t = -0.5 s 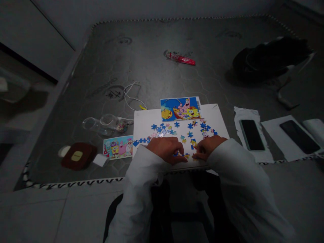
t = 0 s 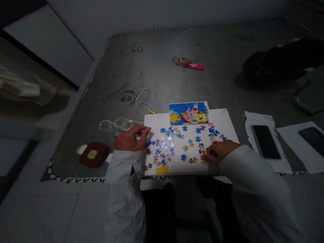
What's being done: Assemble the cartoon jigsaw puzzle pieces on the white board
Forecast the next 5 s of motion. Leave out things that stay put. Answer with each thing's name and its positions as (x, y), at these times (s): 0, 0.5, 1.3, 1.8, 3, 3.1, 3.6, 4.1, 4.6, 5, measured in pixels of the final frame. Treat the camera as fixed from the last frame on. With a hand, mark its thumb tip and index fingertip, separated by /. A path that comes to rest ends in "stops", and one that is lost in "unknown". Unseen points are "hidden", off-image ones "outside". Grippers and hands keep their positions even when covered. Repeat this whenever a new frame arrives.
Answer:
left hand: (149, 129)/(146, 129) (137, 131)/(136, 128) (156, 144)/(154, 136) (153, 136)/(151, 133) (153, 145)/(151, 137) (155, 147)/(152, 138) (159, 150)/(157, 140) (165, 151)/(162, 141) (174, 156)/(171, 146) (173, 155)/(171, 147)
right hand: (203, 156)/(210, 158) (202, 151)/(208, 150) (200, 149)/(205, 149) (199, 149)/(205, 149) (200, 150)/(205, 148) (200, 150)/(205, 149) (200, 149)/(206, 148) (200, 148)/(206, 147) (201, 148)/(209, 146) (202, 148)/(209, 146)

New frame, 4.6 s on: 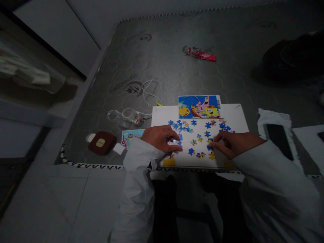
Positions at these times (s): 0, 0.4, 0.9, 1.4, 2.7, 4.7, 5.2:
left hand: (181, 149)/(179, 139) (181, 148)/(178, 140) (183, 150)/(180, 144) (189, 145)/(185, 140) (191, 145)/(189, 134) (188, 141)/(189, 137) (188, 140)/(190, 136)
right hand: (210, 143)/(217, 142) (210, 144)/(217, 142) (209, 143)/(215, 141) (195, 149)/(197, 145) (195, 142)/(196, 134) unknown

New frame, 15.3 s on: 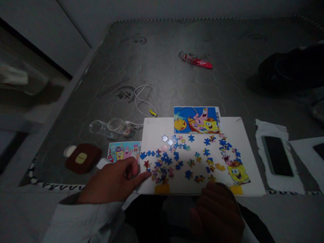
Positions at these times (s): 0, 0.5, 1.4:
left hand: (148, 172)/(132, 179) (173, 176)/(169, 167) (181, 160)/(181, 156)
right hand: (192, 203)/(198, 221) (225, 196)/(235, 213) (222, 188)/(227, 198)

